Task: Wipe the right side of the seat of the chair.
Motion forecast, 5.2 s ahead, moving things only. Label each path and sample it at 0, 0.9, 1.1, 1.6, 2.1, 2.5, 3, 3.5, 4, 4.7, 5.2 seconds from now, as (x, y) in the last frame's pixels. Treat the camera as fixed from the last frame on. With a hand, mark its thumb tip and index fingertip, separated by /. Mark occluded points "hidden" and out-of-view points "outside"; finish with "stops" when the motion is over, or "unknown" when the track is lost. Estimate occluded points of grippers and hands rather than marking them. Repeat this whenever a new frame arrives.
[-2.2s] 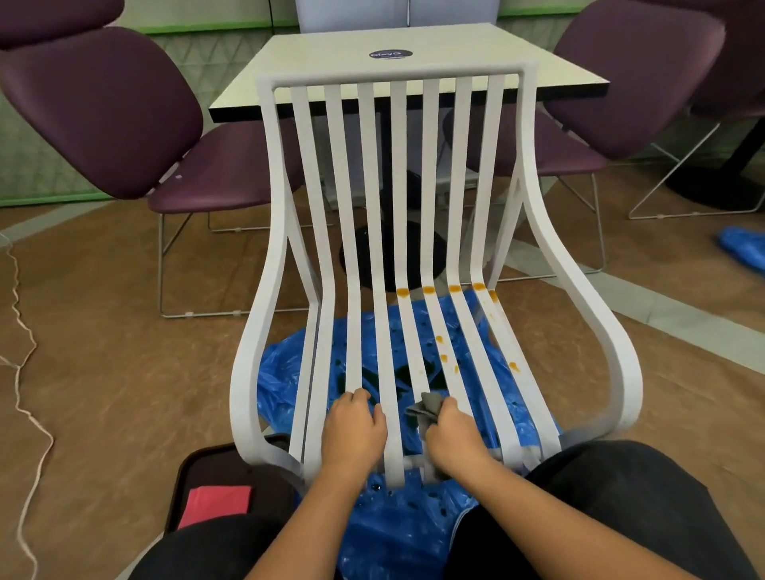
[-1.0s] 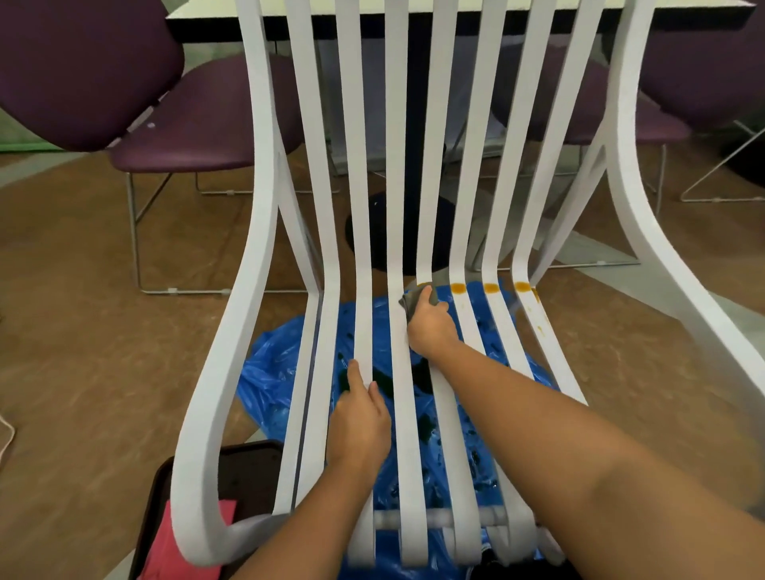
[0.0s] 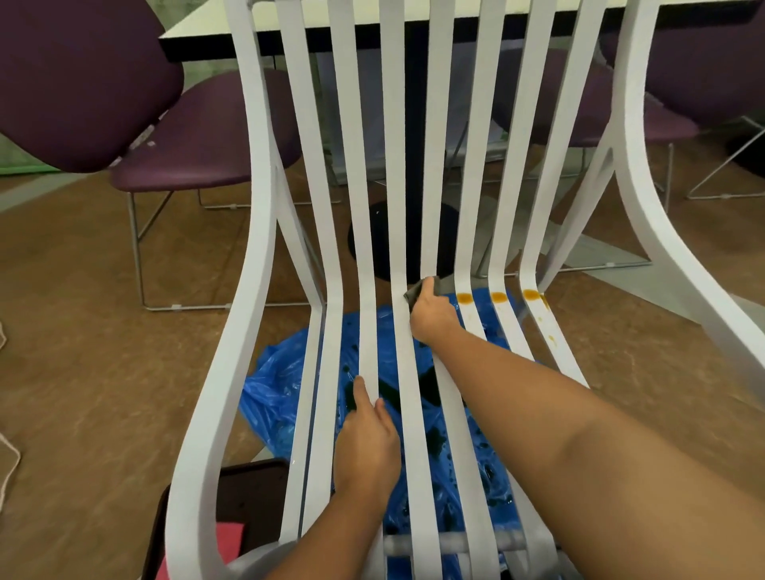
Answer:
gray cleaning cloth: (421, 289) (434, 374) (438, 389) (427, 326) (418, 285) (419, 307) (438, 388) (455, 467) (438, 396) (416, 290) (423, 328)
left hand: (374, 398)/(355, 374) (375, 397)/(354, 373) (374, 398)/(352, 373) (379, 400)/(349, 372) (377, 399)/(350, 370) (374, 400)/(348, 373) (377, 400)/(356, 384) (412, 430)/(404, 429) (415, 440)/(406, 423) (419, 435)/(411, 412) (416, 428)/(403, 384)
right hand: (425, 318)/(428, 282) (438, 393)/(441, 370) (442, 414)/(445, 387) (428, 346)/(430, 330) (423, 306)/(424, 284) (428, 322)/(426, 309) (442, 414)/(439, 389) (458, 494)/(455, 469) (441, 405)/(438, 402) (427, 313)/(425, 282) (430, 346)/(428, 329)

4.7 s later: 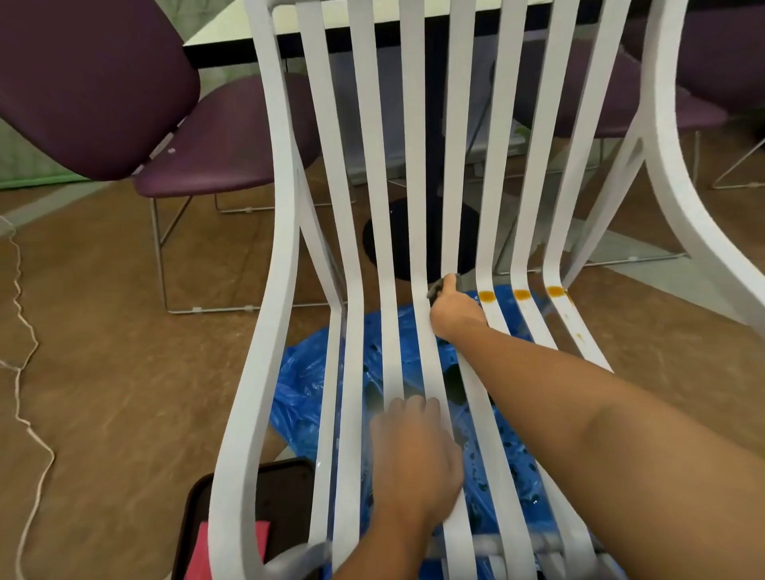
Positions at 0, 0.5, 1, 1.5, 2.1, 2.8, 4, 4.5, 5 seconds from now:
gray cleaning cloth: (438, 288) (446, 326) (467, 399) (488, 477) (504, 526) (509, 485) (486, 499) (585, 471) (570, 474)
left hand: (448, 434)/(438, 410) (445, 427)/(430, 383) (436, 424)/(440, 410) (447, 437)/(442, 419) (461, 495)/(448, 450) (447, 510)/(453, 468) (469, 482)/(459, 453) (471, 497)/(464, 469) (456, 503)/(440, 464)
right hand: (449, 311)/(446, 280) (454, 344)/(452, 327) (471, 421)/(476, 397) (488, 498)/(500, 477) (512, 530)/(507, 520) (517, 500)/(506, 492) (528, 466)/(471, 468) (559, 473)/(564, 486) (582, 492)/(580, 503)

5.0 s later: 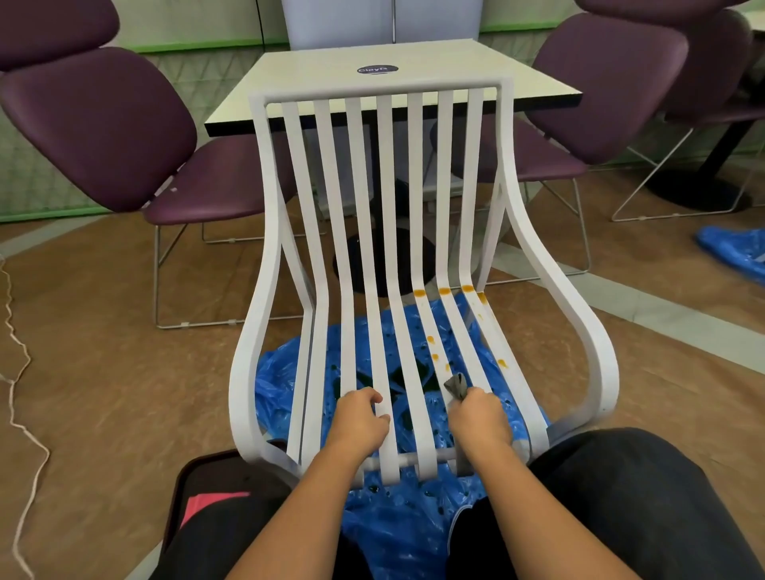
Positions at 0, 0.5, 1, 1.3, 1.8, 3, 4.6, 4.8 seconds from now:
gray cleaning cloth: (457, 389) (442, 393) (440, 380) (433, 359) (433, 357) (425, 325) (415, 286) (417, 297)
left hand: (385, 412)/(377, 393) (389, 388)/(373, 378) (379, 382)/(379, 396) (378, 381)/(381, 398) (391, 383)/(379, 385) (390, 378)/(377, 368) (385, 361)/(364, 352) (386, 361)/(364, 353)
right hand: (462, 397)/(464, 407) (449, 397)/(459, 398) (439, 390)/(456, 385) (430, 369)/(448, 364) (432, 357)/(446, 360) (424, 340)/(443, 329) (417, 298)/(430, 284) (417, 305)/(431, 297)

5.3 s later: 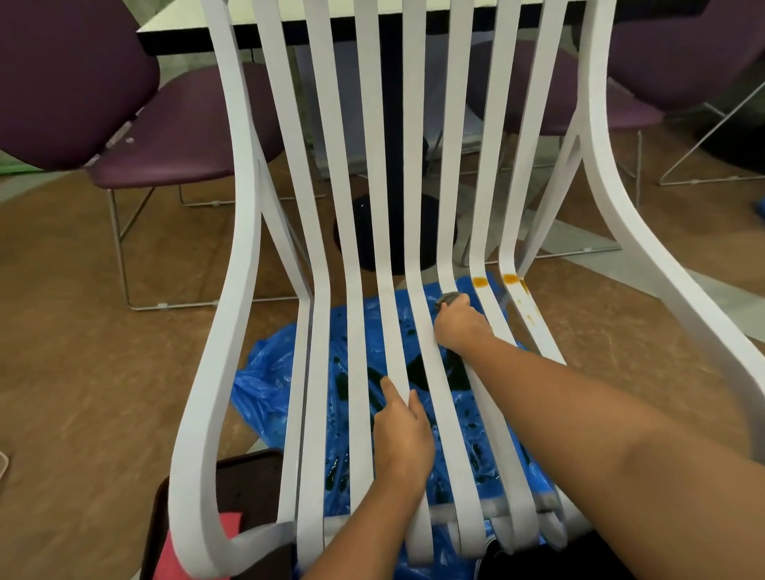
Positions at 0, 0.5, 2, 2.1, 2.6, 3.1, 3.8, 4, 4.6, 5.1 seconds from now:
gray cleaning cloth: (448, 300) (441, 247) (488, 426) (481, 403) (448, 301) (442, 262) (470, 372) (487, 424) (506, 472) (577, 424)
left hand: (409, 389)/(381, 372) (409, 388)/(379, 371) (413, 392)/(387, 378) (413, 392)/(387, 377) (408, 387)/(382, 371) (408, 385)/(383, 368) (411, 387)/(397, 380) (413, 389)/(408, 394) (424, 469)/(398, 429) (416, 473)/(409, 452)
right hand: (445, 311)/(460, 308) (450, 233)/(454, 237) (489, 443)/(507, 429) (480, 421)/(500, 408) (444, 325)/(465, 306) (447, 273)/(450, 271) (479, 388)/(484, 382) (490, 432)/(496, 434) (491, 483)/(511, 472) (598, 436)/(584, 429)

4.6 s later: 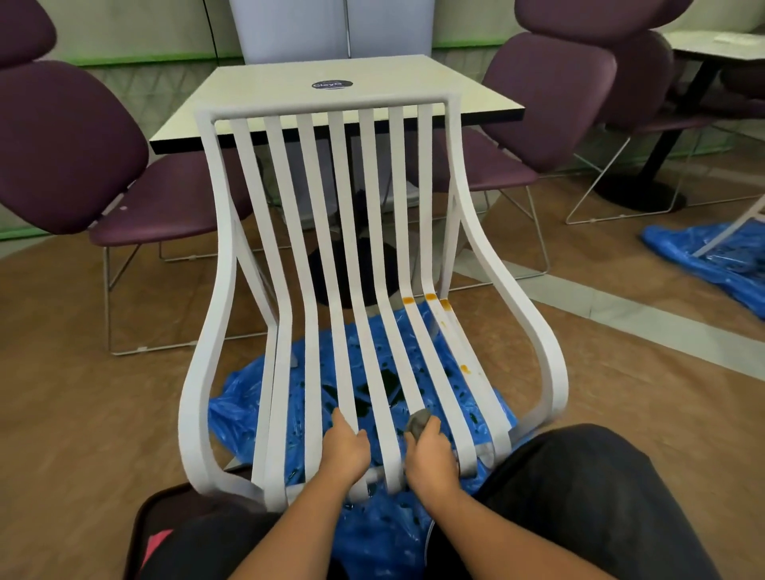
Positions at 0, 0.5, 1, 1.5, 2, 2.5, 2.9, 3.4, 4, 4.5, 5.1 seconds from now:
gray cleaning cloth: (417, 423) (453, 377) (457, 399) (443, 390) (428, 351) (411, 312) (406, 293) (407, 299) (407, 300) (419, 334) (446, 399)
left hand: (360, 429)/(342, 406) (352, 429)/(349, 419) (354, 429)/(346, 410) (395, 420)/(340, 403) (392, 389)/(338, 361) (383, 368)/(345, 348) stops
right hand: (406, 430)/(422, 425) (464, 381)/(459, 381) (447, 391)/(456, 403) (435, 399)/(452, 402) (421, 356)/(436, 360) (411, 316)/(418, 319) (402, 296)/(410, 303) (402, 314)/(410, 311) (410, 320)/(425, 304) (421, 346)/(427, 342) (441, 396)/(452, 413)

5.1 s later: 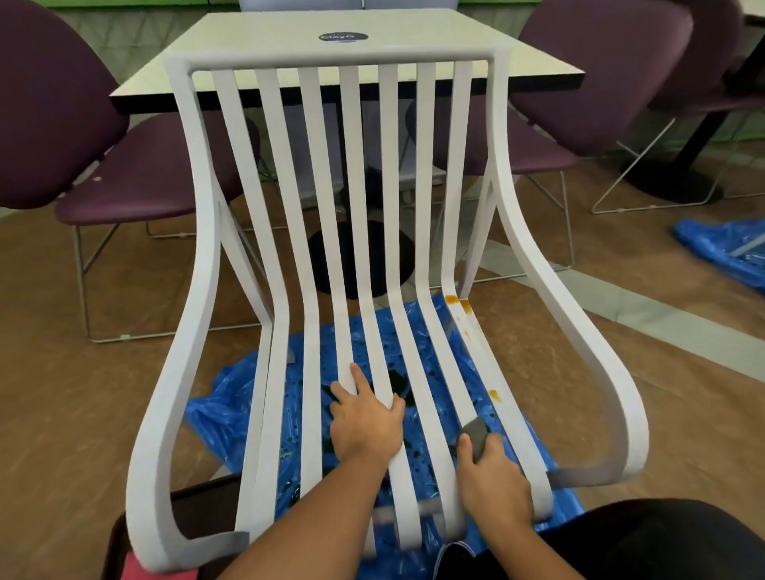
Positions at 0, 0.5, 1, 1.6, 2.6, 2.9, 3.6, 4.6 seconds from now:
gray cleaning cloth: (475, 435) (472, 421) (437, 339) (423, 298) (460, 375) (440, 407) (524, 423) (468, 360)
left hand: (397, 392)/(350, 362) (398, 392)/(357, 363) (398, 391)/(364, 361) (396, 390)/(364, 363) (395, 400)/(391, 400) (413, 380)/(416, 375) (396, 385)/(400, 379) (382, 379)/(344, 357)
right hand: (469, 433)/(480, 453) (467, 419)/(478, 430) (431, 343)/(444, 349) (419, 310)/(437, 306) (474, 333)/(456, 349) (413, 395)/(417, 385) (508, 387)/(507, 395) (475, 357)/(488, 365)

